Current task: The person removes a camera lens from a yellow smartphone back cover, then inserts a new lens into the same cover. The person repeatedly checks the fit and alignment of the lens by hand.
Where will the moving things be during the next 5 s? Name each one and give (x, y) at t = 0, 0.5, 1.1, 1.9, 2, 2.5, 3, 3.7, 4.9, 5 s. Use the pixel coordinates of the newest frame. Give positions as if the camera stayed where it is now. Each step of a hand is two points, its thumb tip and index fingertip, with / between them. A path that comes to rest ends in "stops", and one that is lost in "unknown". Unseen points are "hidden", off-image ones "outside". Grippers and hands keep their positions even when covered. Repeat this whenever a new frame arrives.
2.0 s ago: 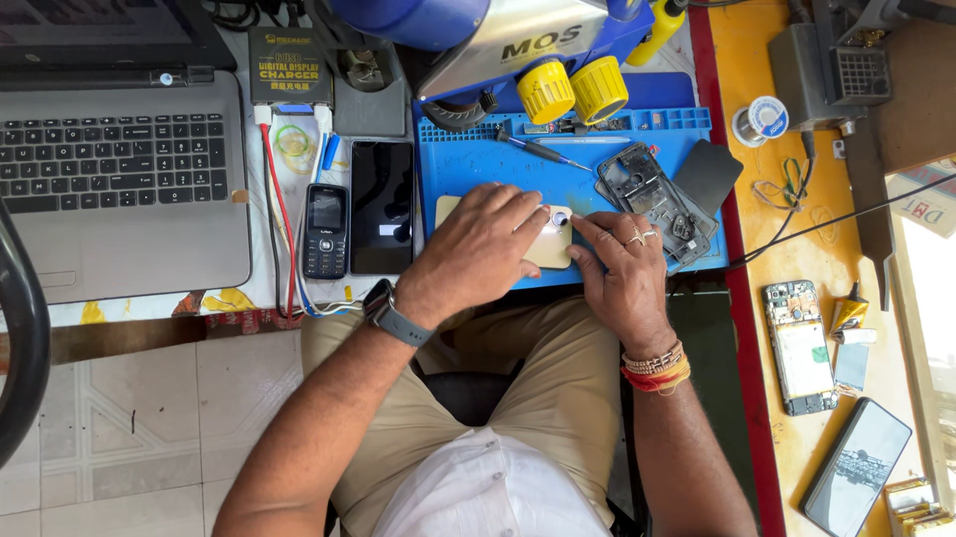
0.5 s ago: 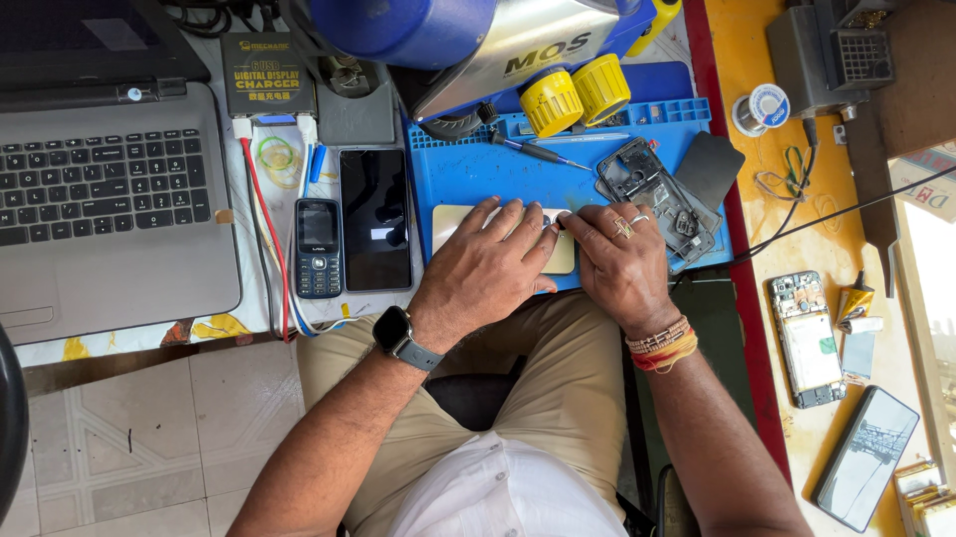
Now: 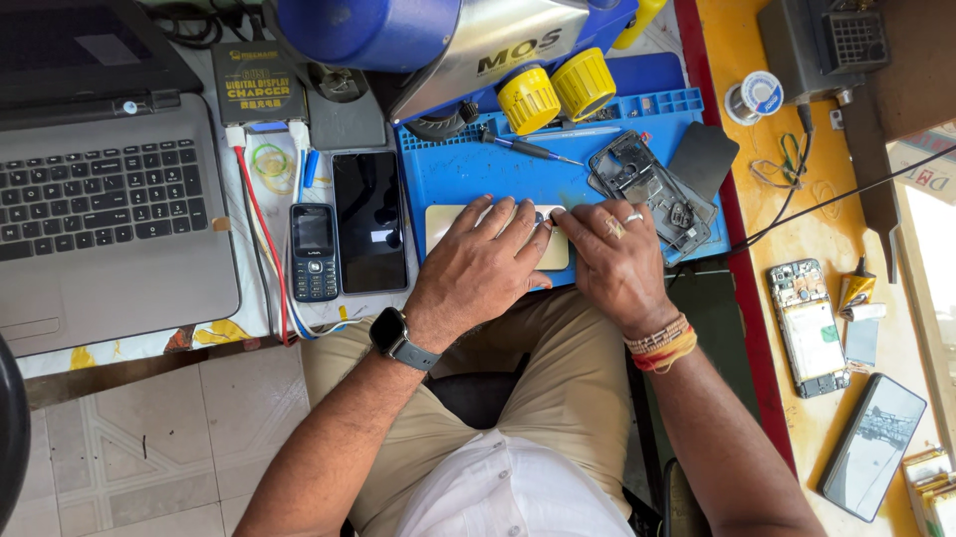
yellow smartphone back cover: (497, 237) (502, 241) (508, 238) (508, 239) (507, 241) (493, 265) (484, 253) (490, 244) stops
teal-handled tweezers: hidden hidden hidden hidden hidden (587, 241) (571, 238) (577, 226) stops
left hand: (548, 286)/(540, 223) (552, 291)/(549, 224) (566, 291)/(560, 208) (565, 289)/(560, 211) (563, 292)/(558, 215) (475, 321)/(443, 267) (373, 422)/(347, 389) (391, 411)/(367, 377) (403, 416)/(377, 375) (402, 411)/(384, 385)
right hand: (580, 239)/(557, 211) (591, 235)/(573, 206) (590, 238)/(579, 223) (588, 248)/(573, 225) (590, 250)/(572, 229) (561, 239)/(570, 209) (544, 236)/(548, 186) (544, 226)/(561, 166) (550, 222)/(545, 189) (549, 223)/(545, 193)

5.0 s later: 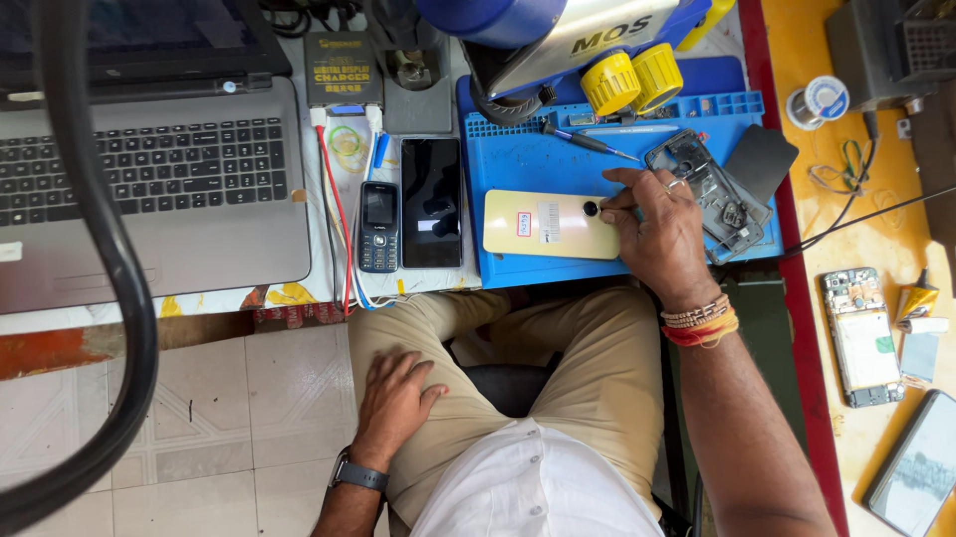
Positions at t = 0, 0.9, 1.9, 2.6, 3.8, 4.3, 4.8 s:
yellow smartphone back cover: (553, 225) (553, 239) (564, 223) (586, 215) stops
left hand: (447, 385)/(431, 360) (444, 419)/(428, 383) (523, 258)/(532, 150) (552, 257)/(539, 161) (551, 256)/(540, 161) unknown
right hand: (609, 209)/(609, 179) (613, 225)/(611, 203) (614, 210)/(623, 187) (633, 192)/(633, 184) (628, 187)/(628, 182) stops

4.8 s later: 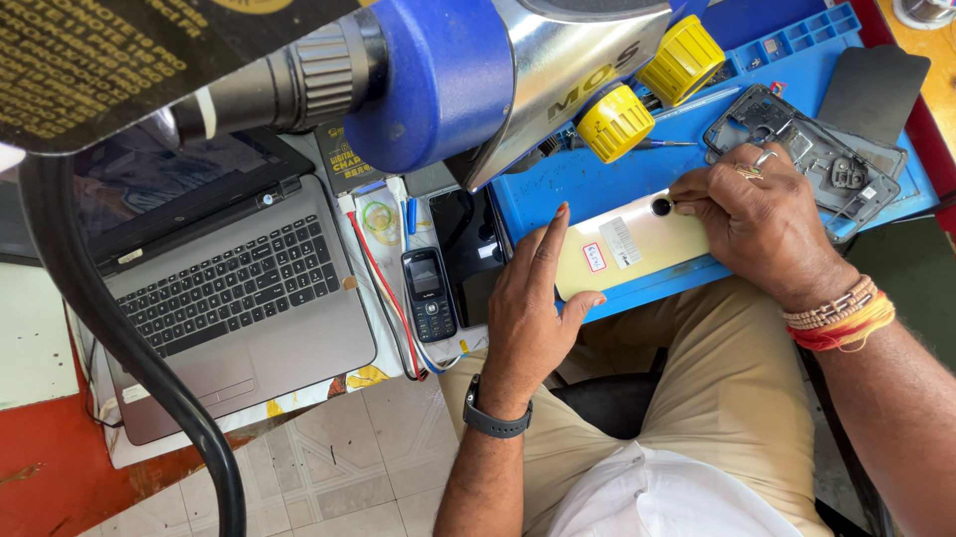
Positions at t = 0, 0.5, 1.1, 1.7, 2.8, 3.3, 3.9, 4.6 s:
yellow smartphone back cover: (632, 243) (631, 242) (641, 262) (657, 276) (700, 323) (605, 351) (586, 308) (605, 310)
teal-handled tweezers: hidden hidden hidden (767, 192) (789, 207) stops
left hand: (606, 298)/(562, 206) (606, 297)/(566, 203) (613, 315)/(570, 219) (617, 326)/(586, 246) (737, 448)/(688, 407) (508, 317)/(607, 242) (513, 263)/(548, 206) (538, 256)/(574, 200)
right hand: (680, 200)/(678, 194) (683, 200)/(680, 195) (692, 217)/(697, 205) (761, 201)/(790, 194) (699, 340)/(672, 319) (642, 363)/(611, 337) (591, 318)/(573, 286) (580, 250)/(572, 231)

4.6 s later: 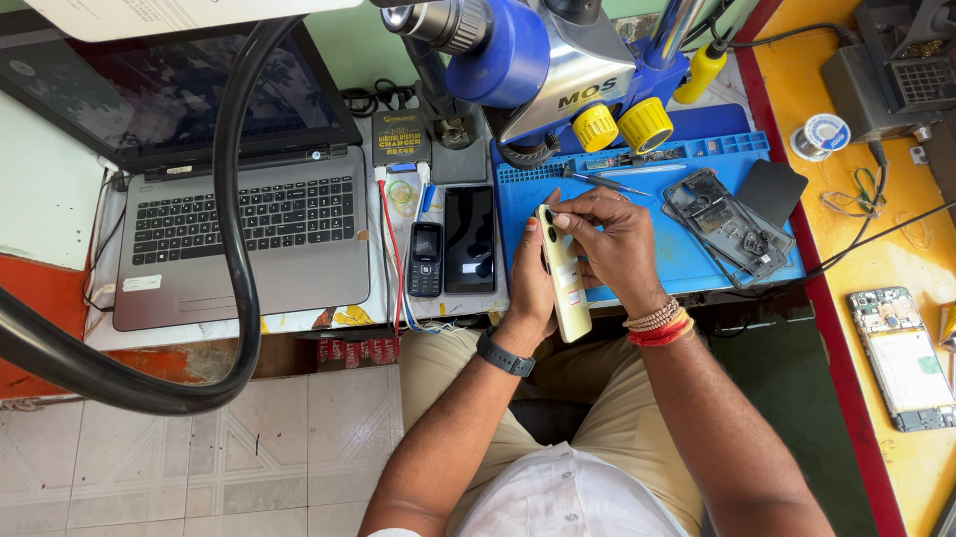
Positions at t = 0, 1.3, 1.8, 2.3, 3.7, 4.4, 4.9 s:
yellow smartphone back cover: (565, 274) (565, 276) (565, 276) (558, 276) (549, 276) (538, 279) (552, 281)
left hand: (527, 219)/(559, 194) (536, 220)/(564, 194) (536, 220)/(564, 195) (523, 223)/(562, 202) (499, 230)/(552, 199) (498, 235)/(551, 205) (506, 236)/(556, 210)
right hand: (557, 218)/(555, 204) (556, 223)/(560, 214) (556, 224)/(558, 214) (567, 232)/(570, 220) (545, 284)/(594, 220) (495, 330)/(522, 236) (538, 300)/(554, 290)

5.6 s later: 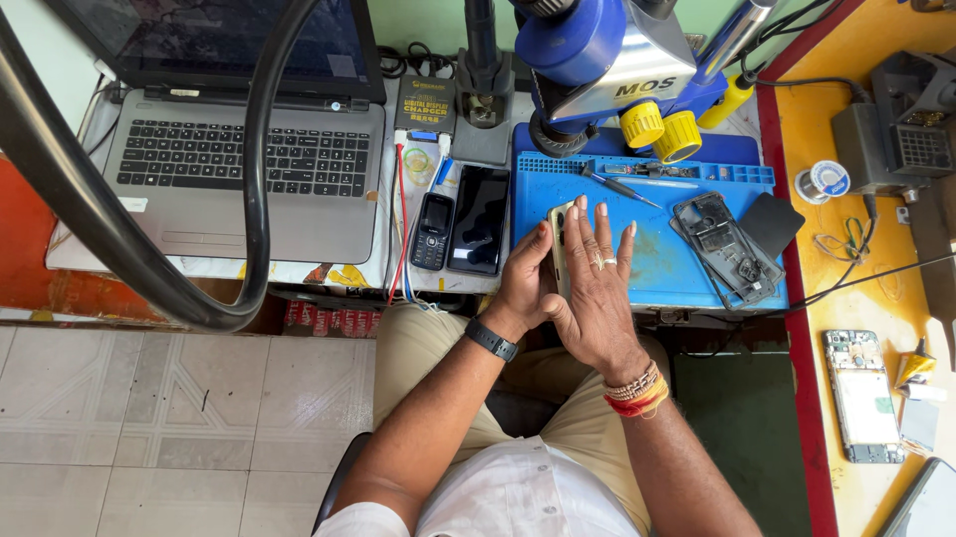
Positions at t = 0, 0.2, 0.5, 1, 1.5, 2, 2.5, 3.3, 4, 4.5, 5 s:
left hand: (541, 222)/(579, 207) (537, 223)/(576, 206) (542, 225)/(582, 207) (546, 230)/(577, 199) (548, 226)/(577, 196) (542, 221)/(575, 197) (549, 224)/(575, 198) (555, 231)/(574, 201) (557, 231)/(573, 202) (555, 232)/(575, 205) (539, 216)/(560, 188)
right hand: (538, 301)/(572, 209) (539, 303)/(565, 212) (538, 305)/(572, 215) (543, 298)/(569, 214) (543, 295)/(569, 212) (543, 300)/(575, 213) (553, 304)/(574, 216) (546, 306)/(570, 222) (535, 308)/(570, 222) (542, 312)/(577, 222) (574, 296)/(609, 217)

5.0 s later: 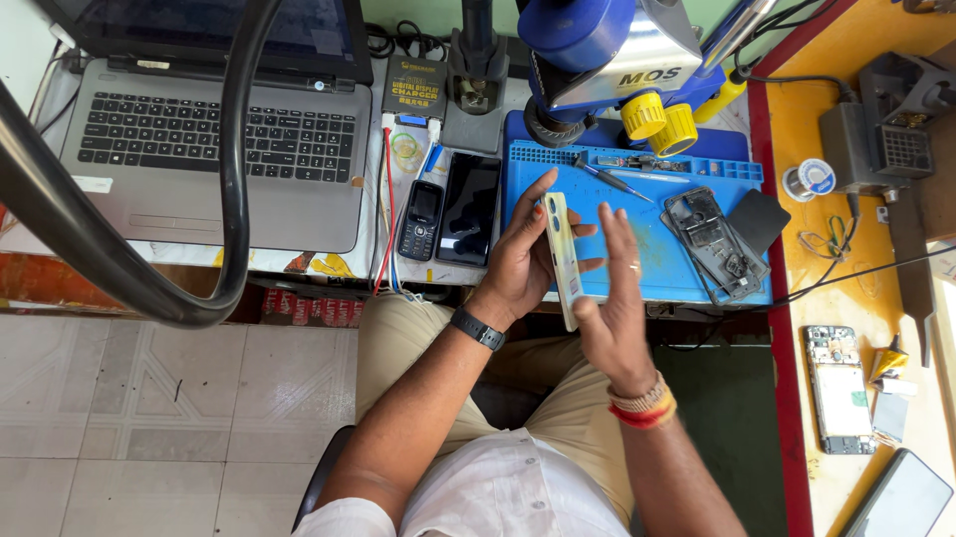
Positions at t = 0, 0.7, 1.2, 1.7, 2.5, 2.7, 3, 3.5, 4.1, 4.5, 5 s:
yellow smartphone back cover: (565, 261) (567, 252) (566, 254) (555, 258) (559, 262) (558, 260) (563, 259) (575, 271) (574, 270) (578, 269) (584, 269)
left hand: (534, 209)/(556, 180) (518, 201)/(553, 184) (517, 200)/(558, 182) (521, 200)/(568, 185) (538, 199)/(584, 191) (535, 196)/(579, 190) (533, 197)/(572, 193) (551, 207)/(583, 209) stops
right hand: (572, 293)/(609, 211) (668, 499)/(672, 532) (724, 497)/(743, 511) (623, 289)/(633, 279) (570, 209)/(576, 197) (579, 206)/(585, 196) (586, 235)/(587, 223) (577, 233)/(587, 230) (582, 228)/(596, 229) (571, 254)/(583, 205) (580, 272)/(588, 208)

